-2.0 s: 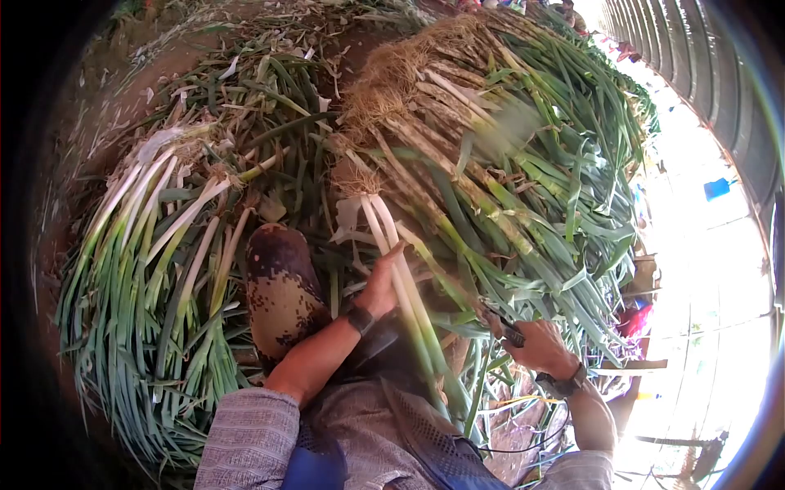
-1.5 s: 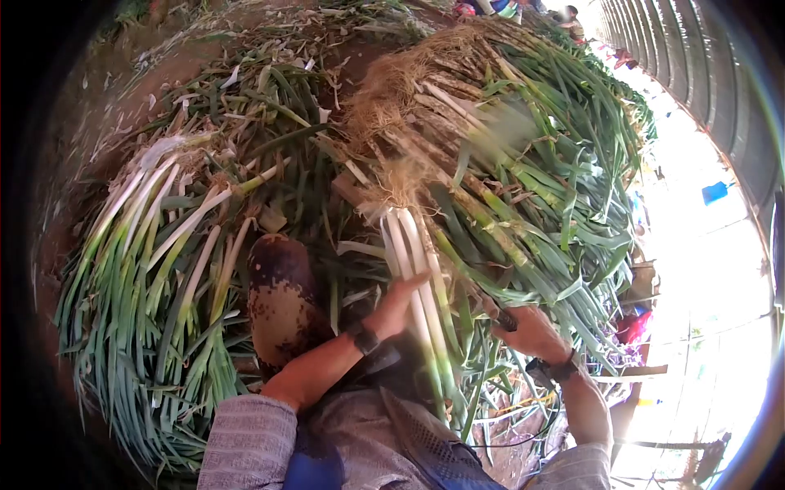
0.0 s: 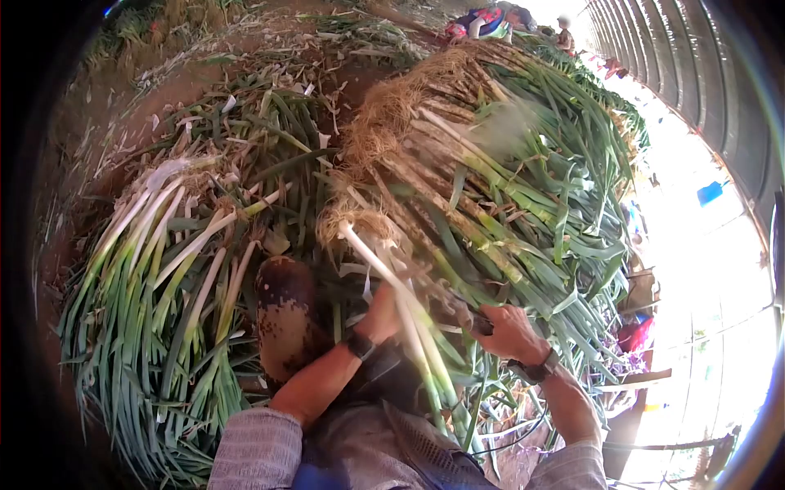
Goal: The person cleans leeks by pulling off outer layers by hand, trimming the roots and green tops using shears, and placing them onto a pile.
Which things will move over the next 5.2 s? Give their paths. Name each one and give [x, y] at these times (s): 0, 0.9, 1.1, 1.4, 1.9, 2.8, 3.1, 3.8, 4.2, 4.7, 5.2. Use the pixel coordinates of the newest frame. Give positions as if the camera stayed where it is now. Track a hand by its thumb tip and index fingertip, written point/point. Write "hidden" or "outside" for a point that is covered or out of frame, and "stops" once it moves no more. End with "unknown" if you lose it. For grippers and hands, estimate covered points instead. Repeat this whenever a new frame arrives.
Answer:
black-handled trimming tool: [464, 314] [459, 328] [463, 333] [491, 358] [494, 355] [478, 323] [484, 327] [485, 297] [504, 318] [485, 350] [453, 292]
bunch of peeled leeks: [413, 321] [400, 326] [403, 327] [404, 305] [409, 283] hidden [97, 257] stops
thin leek: hidden hidden hidden hidden hidden hidden hidden [433, 249] [434, 256] [420, 277] [411, 270]
left hand: [405, 268]/[416, 265] [326, 236]/[369, 236] [352, 245]/[376, 246] [365, 209]/[368, 213] [363, 174]/[362, 186] unknown
right hand: [473, 322]/[484, 320] [470, 334]/[481, 326] [475, 346]/[484, 339] [500, 377]/[510, 369] [497, 379]/[505, 373] [476, 338]/[491, 337] [487, 343]/[496, 345] [491, 312]/[506, 311] [507, 338]/[520, 338] [491, 361]/[503, 360] [461, 304]/[475, 299]

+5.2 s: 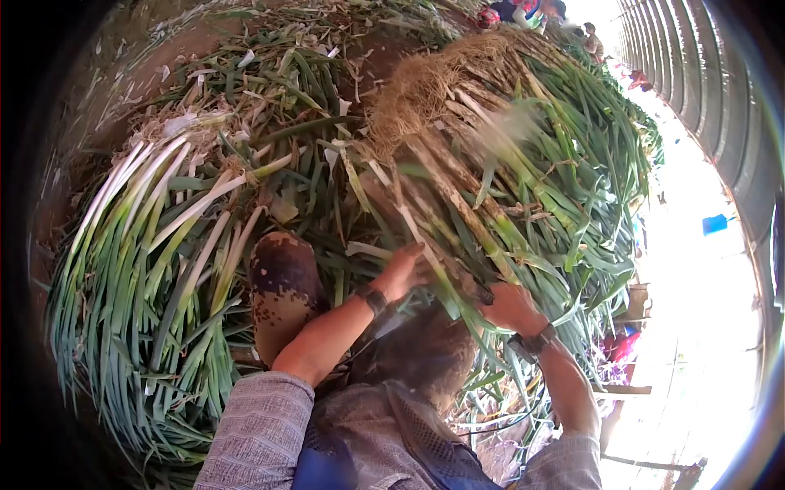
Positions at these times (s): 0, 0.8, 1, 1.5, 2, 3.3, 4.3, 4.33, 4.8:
black-handled trimming tool: [470, 285] [453, 256] [456, 278] [456, 271] [464, 289] [502, 284] [568, 284] [585, 271] [533, 347]
thin leek: [429, 257] [425, 252] [425, 259] [432, 262] [440, 283] [423, 282] [453, 278] [454, 279] [444, 279]
thick leek: hidden hidden hidden hidden [487, 252] [487, 252] [487, 252] [487, 252] [467, 255]
left hand: [425, 238]/[434, 242] [421, 241]/[435, 247] [421, 244]/[434, 250] [390, 190]/[384, 189] [413, 220]/[419, 216] [394, 206]/[403, 222] [467, 250]/[470, 244] [469, 250]/[472, 244] [444, 226]/[454, 227]
right hand: [477, 299]/[490, 295] [457, 270]/[470, 264] [461, 290]/[472, 281] [458, 286]/[467, 276] [465, 300]/[474, 295] [504, 304]/[514, 300] [561, 306]/[562, 313] [570, 296]/[567, 305] [534, 369]/[543, 367]

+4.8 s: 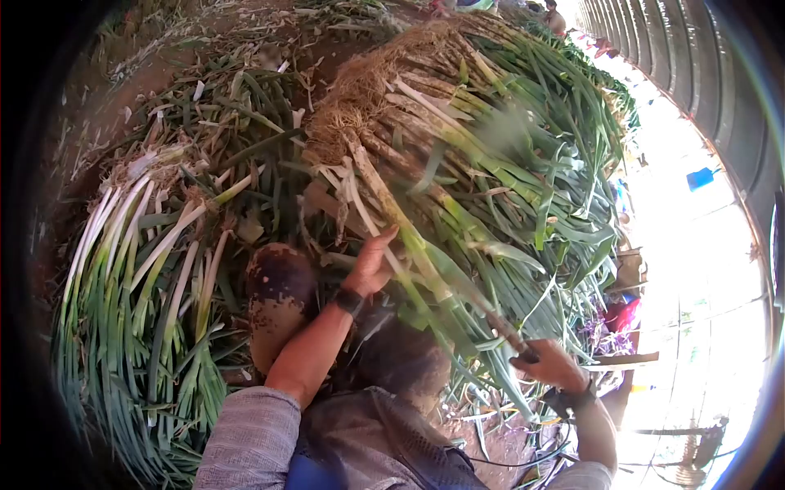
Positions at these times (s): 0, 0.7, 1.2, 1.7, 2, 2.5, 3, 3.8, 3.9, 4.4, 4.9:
black-handled trimming tool: [509, 334] [456, 300] [452, 266] [473, 310] [464, 312] [445, 305] [421, 274] [414, 180] [419, 179] [420, 306] [422, 310]
thin leek: [402, 276] [381, 274] [382, 267] [400, 273] [427, 328] [415, 326] [408, 323] [409, 358] [409, 359] [374, 329] [376, 336]
thick leek: [415, 249] [395, 247] [391, 235] [405, 250] [436, 312] [418, 308] [407, 305] [404, 333] [407, 330] [376, 311] [383, 322]
left hand: [393, 222]/[405, 221] [377, 239]/[376, 243] [376, 224]/[379, 222] [384, 205]/[391, 210] [406, 273]/[412, 273] [375, 255]/[396, 262] [365, 252]/[391, 260] [379, 292]/[396, 295] [377, 289]/[395, 290] [335, 239]/[354, 237] [362, 253]/[363, 251]
right hand: [513, 358]/[525, 354] [462, 317]/[476, 315] [454, 284]/[469, 282] [474, 327]/[487, 327] [466, 325]/[475, 322] [453, 315]/[465, 310] [427, 289]/[442, 284] [411, 204]/[430, 212] [421, 204]/[438, 212] [429, 322]/[435, 305] [429, 325]/[437, 307]

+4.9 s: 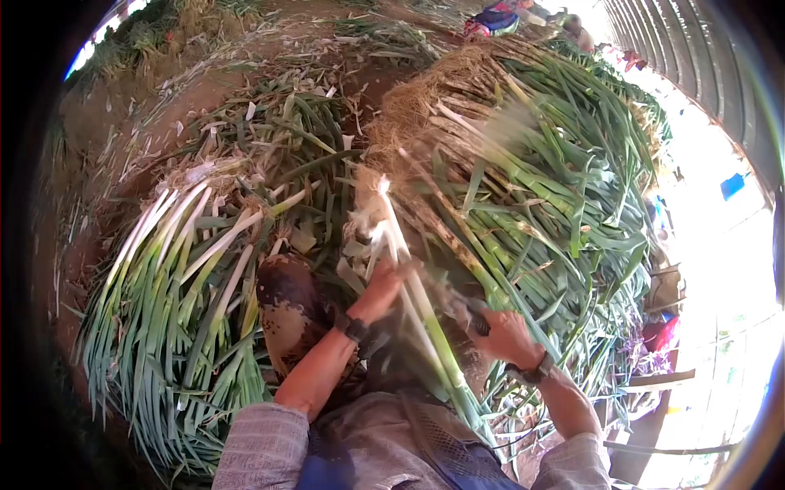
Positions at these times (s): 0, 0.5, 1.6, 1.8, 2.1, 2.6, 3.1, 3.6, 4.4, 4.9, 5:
black-handled trimming tool: [464, 311] [463, 309] [468, 285] [455, 290] [459, 290] [519, 325] [527, 327] [487, 264] [519, 288] [539, 331] [532, 334]
thin leek: [420, 333] [418, 334] [402, 329] [404, 329] [402, 320] [357, 273] [97, 149] hidden hidden hidden hidden
thick leek: [427, 315] [424, 316] [404, 323] [404, 323] [400, 312] [369, 278] [103, 157] hidden hidden hidden hidden
large leafy leek: [476, 269] [476, 269] [476, 269] [476, 269] [476, 269] [476, 269] [476, 269] [476, 269] [468, 263] [454, 260] [446, 281]
left hand: [410, 256]/[411, 255] [408, 261]/[411, 252] [363, 227]/[388, 239] [361, 223]/[389, 246] [346, 197]/[376, 217] [349, 215]/[351, 229] unknown
right hand: [469, 324]/[478, 310] [470, 325]/[475, 310] [469, 303]/[478, 295] [465, 298]/[476, 291] [467, 306]/[477, 297] [521, 343]/[530, 343] [529, 343]/[540, 344] [496, 281]/[510, 278] [525, 305]/[539, 304] [540, 357]/[553, 362] [531, 358]/[547, 361]

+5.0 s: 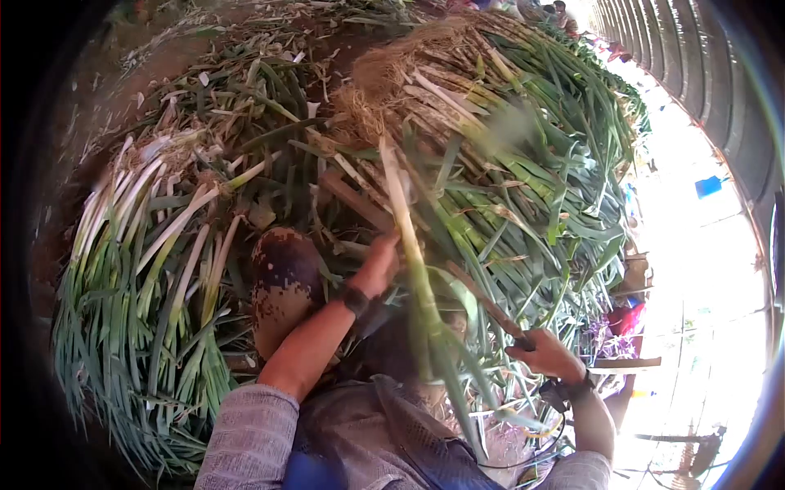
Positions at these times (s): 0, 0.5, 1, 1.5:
black-handled trimming tool: [507, 325] [478, 339] [463, 305] [480, 312]
large leafy leek: [416, 267] [409, 273] [408, 276] [432, 292]
left hand: [397, 223]/[412, 226] [401, 254]/[406, 253] [391, 226]/[388, 223] [422, 259]/[422, 255]
right hand: [506, 349]/[521, 352] [482, 353]/[492, 353] [467, 322]/[479, 322] [482, 326]/[494, 324]

